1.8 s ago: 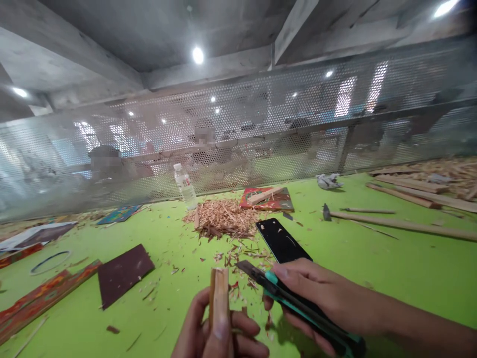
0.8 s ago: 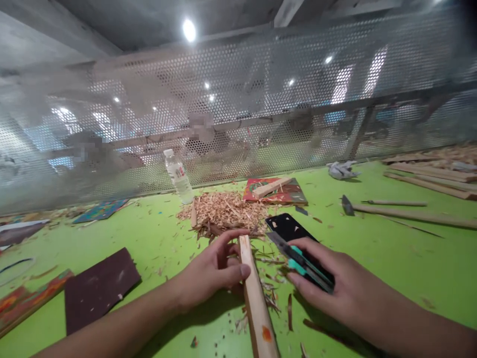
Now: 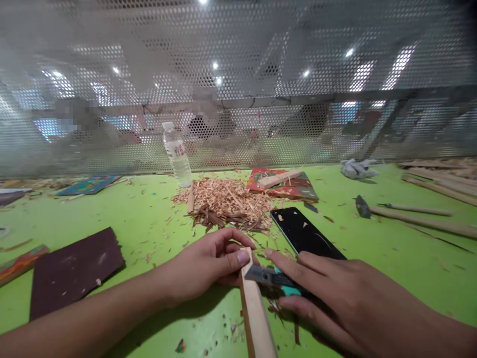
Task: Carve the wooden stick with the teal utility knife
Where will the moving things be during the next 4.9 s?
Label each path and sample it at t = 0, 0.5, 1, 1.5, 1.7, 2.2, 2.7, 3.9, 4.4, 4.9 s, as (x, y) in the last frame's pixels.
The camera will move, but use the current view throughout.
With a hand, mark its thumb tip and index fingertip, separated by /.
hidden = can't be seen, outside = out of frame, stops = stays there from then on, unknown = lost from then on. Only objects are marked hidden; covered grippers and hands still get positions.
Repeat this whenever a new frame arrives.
wooden stick with orange spot: (255, 310) (255, 318) (251, 320) (252, 326) (253, 331) (255, 334) (251, 336) (254, 331) (253, 327) (253, 334)
teal and black utility knife: (302, 288) (303, 297) (302, 301) (302, 306) (303, 312) (309, 324) outside (308, 320) (316, 343) (317, 344)
left hand: (260, 253)/(250, 252) (263, 258)/(253, 259) (258, 252)/(250, 252) (259, 256)/(253, 253) (261, 258)/(254, 257) (265, 265)/(256, 264) (258, 259)/(251, 259) stops
right hand: (282, 300)/(261, 258) (285, 306)/(258, 268) unknown

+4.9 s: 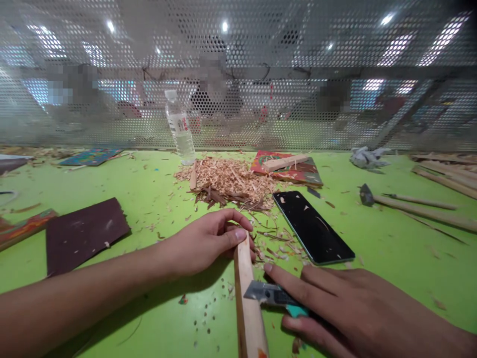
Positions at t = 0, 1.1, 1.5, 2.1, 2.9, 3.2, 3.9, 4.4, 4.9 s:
wooden stick with orange spot: (248, 294) (252, 295) (251, 296) (253, 297) (250, 306) (252, 297) (253, 302) stops
teal and black utility knife: (305, 305) (308, 312) (330, 357) (310, 319) (339, 347) (318, 310) (314, 325) (322, 335) (317, 320)
left hand: (258, 232)/(251, 232) (254, 233)/(256, 234) (250, 236)/(256, 239) (248, 233)/(255, 237) (251, 236)/(257, 241) (253, 232)/(252, 232) (263, 242)/(258, 245) (263, 247)/(257, 251) (258, 241)/(254, 246)
right hand: (294, 316)/(265, 271) (301, 317)/(269, 281) (307, 345)/(279, 313) (296, 320)/(265, 287) (316, 338)/(285, 315) (297, 307)/(271, 281) (298, 323)/(267, 293) (307, 339)/(275, 314) (298, 311)/(270, 286)

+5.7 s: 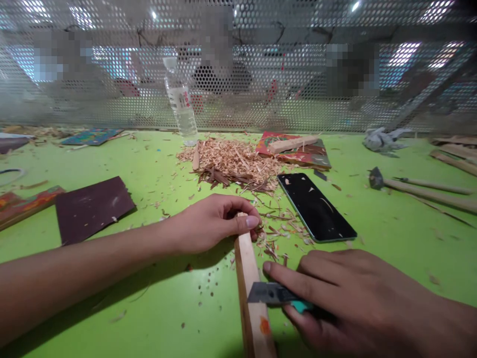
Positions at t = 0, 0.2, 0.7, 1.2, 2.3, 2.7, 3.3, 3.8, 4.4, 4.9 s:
wooden stick with orange spot: (251, 276) (251, 276) (251, 281) (253, 291) (251, 290) (252, 290) (246, 287) (251, 274) (251, 262) (250, 262)
teal and black utility knife: (309, 300) (312, 308) (311, 281) (317, 329) outside (322, 338) outside (318, 316) (318, 307) (328, 326)
left hand: (262, 221)/(260, 228) (262, 220)/(261, 228) (262, 220)/(258, 226) (266, 220)/(259, 225) (266, 222)/(255, 223) (265, 222)/(256, 222) (261, 218)/(255, 222) (259, 208)/(248, 210) (250, 198)/(245, 202) (250, 200)/(243, 206)
right hand: (292, 297)/(265, 273) (298, 300)/(268, 282) (296, 281)/(271, 254) (302, 345)/(267, 287) outside/(288, 339) (296, 328)/(264, 294) outside/(284, 354) (303, 325)/(275, 277) (296, 307)/(292, 303) (300, 319)/(309, 322)

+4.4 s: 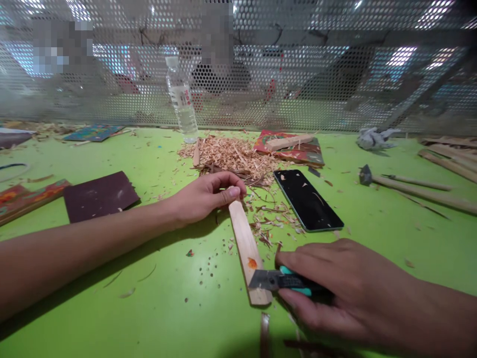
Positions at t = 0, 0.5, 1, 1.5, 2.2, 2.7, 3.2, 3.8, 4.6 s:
teal and black utility knife: (306, 284) (313, 299) (304, 282) (315, 295) (306, 288) (313, 290) (303, 284) (312, 302) (307, 266)
left hand: (247, 190)/(243, 195) (247, 192)/(241, 198) (249, 196)/(244, 202) (250, 196)/(244, 202) (251, 199)/(248, 208) (250, 198)/(246, 205) (251, 198)/(246, 206) (246, 197)/(244, 205) (248, 196)/(245, 209)
right hand: (286, 285)/(283, 283) (289, 293)/(297, 298) (286, 282)/(298, 289) (294, 304)/(302, 301) (288, 290)/(302, 294) (292, 296)/(302, 297) (284, 287)/(297, 293) (294, 313)/(301, 304) (280, 271)/(300, 274)

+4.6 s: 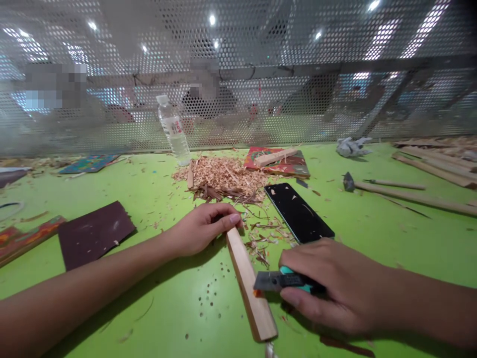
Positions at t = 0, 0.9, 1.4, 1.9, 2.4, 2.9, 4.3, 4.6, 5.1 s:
wooden stick with orange spot: (248, 277) (249, 277) (248, 282) (248, 280) (248, 281) (249, 284) (249, 293) stops
teal and black utility knife: (306, 283) (294, 276) (284, 262) (288, 274) (280, 262) (286, 271) (290, 277) (294, 288) (288, 270)
left hand: (242, 217)/(242, 228) (245, 218)/(243, 229) (245, 218)/(241, 231) (246, 219)/(240, 232) (245, 220)/(240, 233) (247, 223)/(240, 235) (249, 227)/(246, 242) stops
right hand: (280, 293)/(301, 292) (270, 280)/(286, 281) (259, 264)/(274, 269) (265, 280)/(279, 283) (259, 263)/(273, 269) (263, 277)/(278, 280) (266, 284)/(276, 284) (272, 293)/(283, 294) (266, 275)/(281, 280)

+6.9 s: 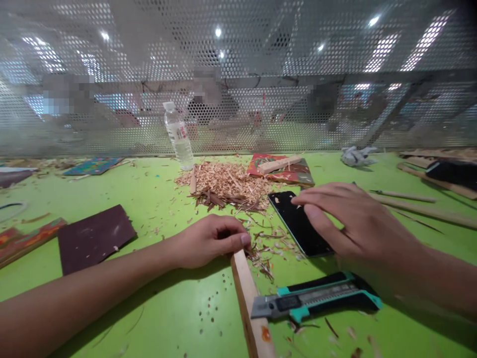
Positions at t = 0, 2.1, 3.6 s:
wooden stick with orange spot: (253, 308) (249, 301) (249, 299)

